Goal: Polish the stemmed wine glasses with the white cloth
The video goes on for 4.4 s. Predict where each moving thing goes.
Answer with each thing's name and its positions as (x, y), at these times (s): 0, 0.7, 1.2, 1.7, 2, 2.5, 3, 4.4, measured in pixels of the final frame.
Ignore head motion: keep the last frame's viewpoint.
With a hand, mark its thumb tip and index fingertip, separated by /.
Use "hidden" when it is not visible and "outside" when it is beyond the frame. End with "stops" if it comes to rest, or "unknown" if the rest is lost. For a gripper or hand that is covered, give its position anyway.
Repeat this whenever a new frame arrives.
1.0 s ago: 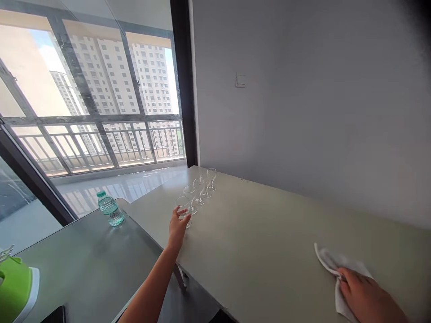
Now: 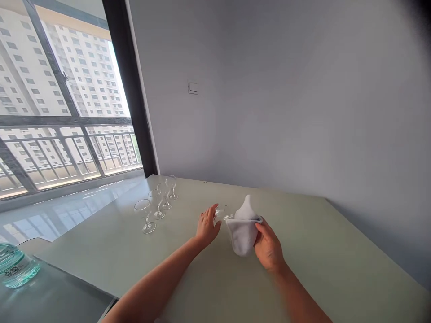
white cloth: (243, 228) (241, 237) (231, 243) (234, 252) (236, 250) (236, 252) (236, 257) (237, 256)
clear stemmed wine glass: (219, 215) (217, 220) (219, 224) (223, 228) (225, 233) (223, 235) (219, 240) (225, 226)
left hand: (217, 221)/(218, 206) (219, 220)/(219, 210) (222, 225)/(224, 215) (233, 238)/(235, 223) (233, 243)/(232, 222) (230, 242)/(229, 230) (226, 244)/(221, 245) (224, 231)/(222, 224)
right hand: (255, 224)/(250, 217) (252, 222)/(245, 221) (234, 236)/(231, 243) (237, 237)/(234, 242) (237, 237)/(235, 240) (237, 236)/(235, 239) (233, 255)/(233, 254) (240, 248)/(237, 253)

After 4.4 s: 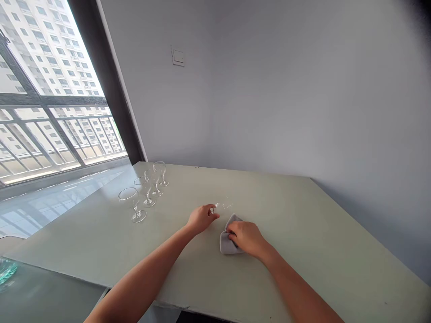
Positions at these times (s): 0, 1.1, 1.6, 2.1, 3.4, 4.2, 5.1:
white cloth: (230, 237) (236, 222) (231, 207) hidden (214, 247) (214, 247) (211, 246)
clear stemmed wine glass: (218, 211) (230, 215) (227, 220) (231, 229) (217, 199) (295, 185) (294, 185)
left hand: (217, 215)/(215, 209) (222, 223)/(227, 210) (225, 220)/(228, 211) (224, 221)/(226, 218) (217, 207)/(210, 192) (221, 218)/(221, 204) (147, 208)/(136, 205)
right hand: (233, 230)/(229, 235) (249, 205)/(239, 211) (229, 214)/(223, 216) unknown

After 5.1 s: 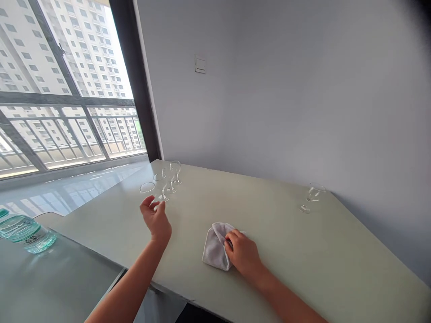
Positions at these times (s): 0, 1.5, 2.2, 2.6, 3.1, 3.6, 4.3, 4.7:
white cloth: (218, 246) (243, 222) (238, 227) (245, 222) (241, 230) (242, 226) (234, 214) (249, 224)
clear stemmed wine glass: (150, 195) (233, 212) (231, 217) (234, 219) (231, 223) (234, 219) (226, 216) (241, 216)
left hand: (164, 201)/(154, 197) (229, 213)/(231, 206) (229, 216)/(233, 210) (233, 225)/(232, 223) (231, 224)/(227, 229) (233, 222)/(231, 219) (227, 220)/(223, 224) (236, 223)/(238, 211)
right hand: (229, 241)/(226, 243) (248, 222)/(245, 210) (243, 228)/(236, 224) (246, 226)/(241, 224) (244, 234)/(238, 229) (243, 233)/(238, 224) (235, 229)/(229, 215) (261, 208)/(248, 211)

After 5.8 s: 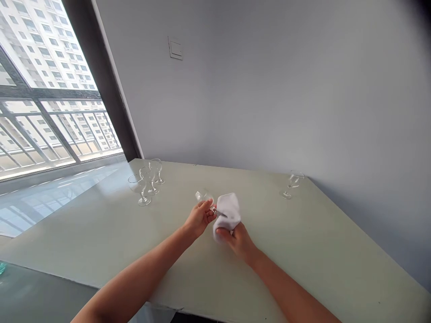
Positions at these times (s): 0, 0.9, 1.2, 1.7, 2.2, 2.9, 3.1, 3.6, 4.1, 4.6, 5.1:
white cloth: (227, 214) (219, 240) (229, 233) (227, 230) (222, 224) (242, 225) (243, 227) (239, 229) (240, 225) (224, 239) (229, 247)
clear stemmed wine glass: (208, 203) (210, 199) (263, 186) (279, 183) stops
clear stemmed wine glass: (139, 188) (139, 188) (139, 188) (139, 188) (139, 188) (139, 188) (139, 188) (144, 186) (217, 207) (220, 218) (218, 229)
left hand: (212, 200)/(212, 205) (220, 213)/(209, 192) (226, 231)/(229, 223) (226, 223)/(224, 223) (220, 216)/(221, 211) (221, 222)/(219, 208) (153, 185)/(143, 184) (154, 190)/(147, 188) (218, 212)/(211, 195) (224, 224)/(224, 206) (223, 229)/(222, 234)
right hand: (223, 225)/(219, 218) (222, 205)/(221, 205) (260, 196)/(258, 195) (274, 191)/(273, 192) (261, 195)/(261, 198) (256, 206)/(251, 206) (255, 207)/(253, 205) (248, 210)/(247, 207) (246, 212)/(242, 205) (226, 231)/(223, 228) (235, 239)/(230, 236)

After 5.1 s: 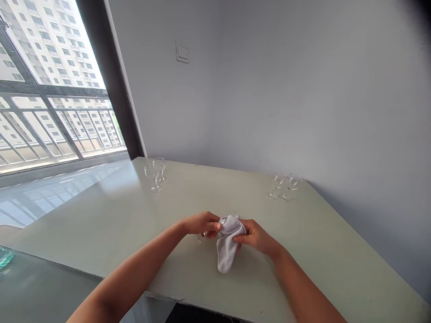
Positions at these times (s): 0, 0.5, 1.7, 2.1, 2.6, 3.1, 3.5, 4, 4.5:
white cloth: (229, 241) (230, 240) (248, 200) (242, 218) (231, 218) (227, 241) (227, 235) (222, 227) (221, 252)
clear stemmed wine glass: (218, 226) (220, 226) (221, 209) (229, 220) (228, 213) (230, 211) (218, 209) (215, 206) (206, 200)
left hand: (224, 226)/(222, 231) (225, 229)/(224, 227) (219, 214)/(217, 222) (229, 228)/(228, 224) (224, 218)/(227, 216) (225, 220)/(228, 211) (224, 217)/(221, 206) (220, 208)/(220, 211) (215, 203)/(211, 197)
right hand: (235, 235)/(230, 233) (237, 238)/(231, 232) (242, 216)/(240, 207) (246, 208)/(239, 212) (239, 217)/(230, 213) (231, 222)/(226, 226) (230, 223)/(224, 226) (222, 237)/(214, 234) (219, 232)/(217, 233)

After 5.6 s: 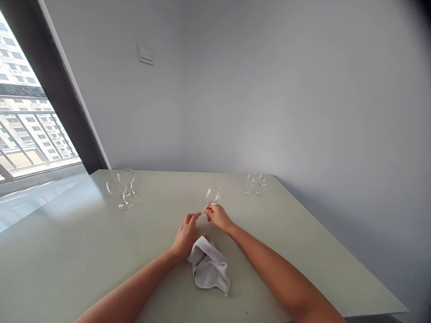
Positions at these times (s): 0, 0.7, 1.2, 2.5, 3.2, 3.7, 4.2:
white cloth: (209, 265) (209, 265) (209, 265) (223, 226) (214, 235) (226, 235) (221, 244)
clear stemmed wine glass: (212, 199) (239, 185) stops
clear stemmed wine glass: (119, 192) (119, 192) (119, 192) (205, 212) (206, 218) (209, 230) (204, 237)
left hand: (204, 233)/(202, 215) (205, 237)/(208, 232) (171, 205)/(170, 205) (205, 219)/(201, 201) (203, 223)/(211, 213) (215, 232)/(214, 225) (211, 241)/(212, 239)
right hand: (206, 211)/(206, 217) (236, 192)/(235, 194) (221, 219)/(223, 225) (225, 216)/(219, 209) (217, 218)/(213, 226) (224, 222)/(222, 229) (219, 234)/(216, 239)

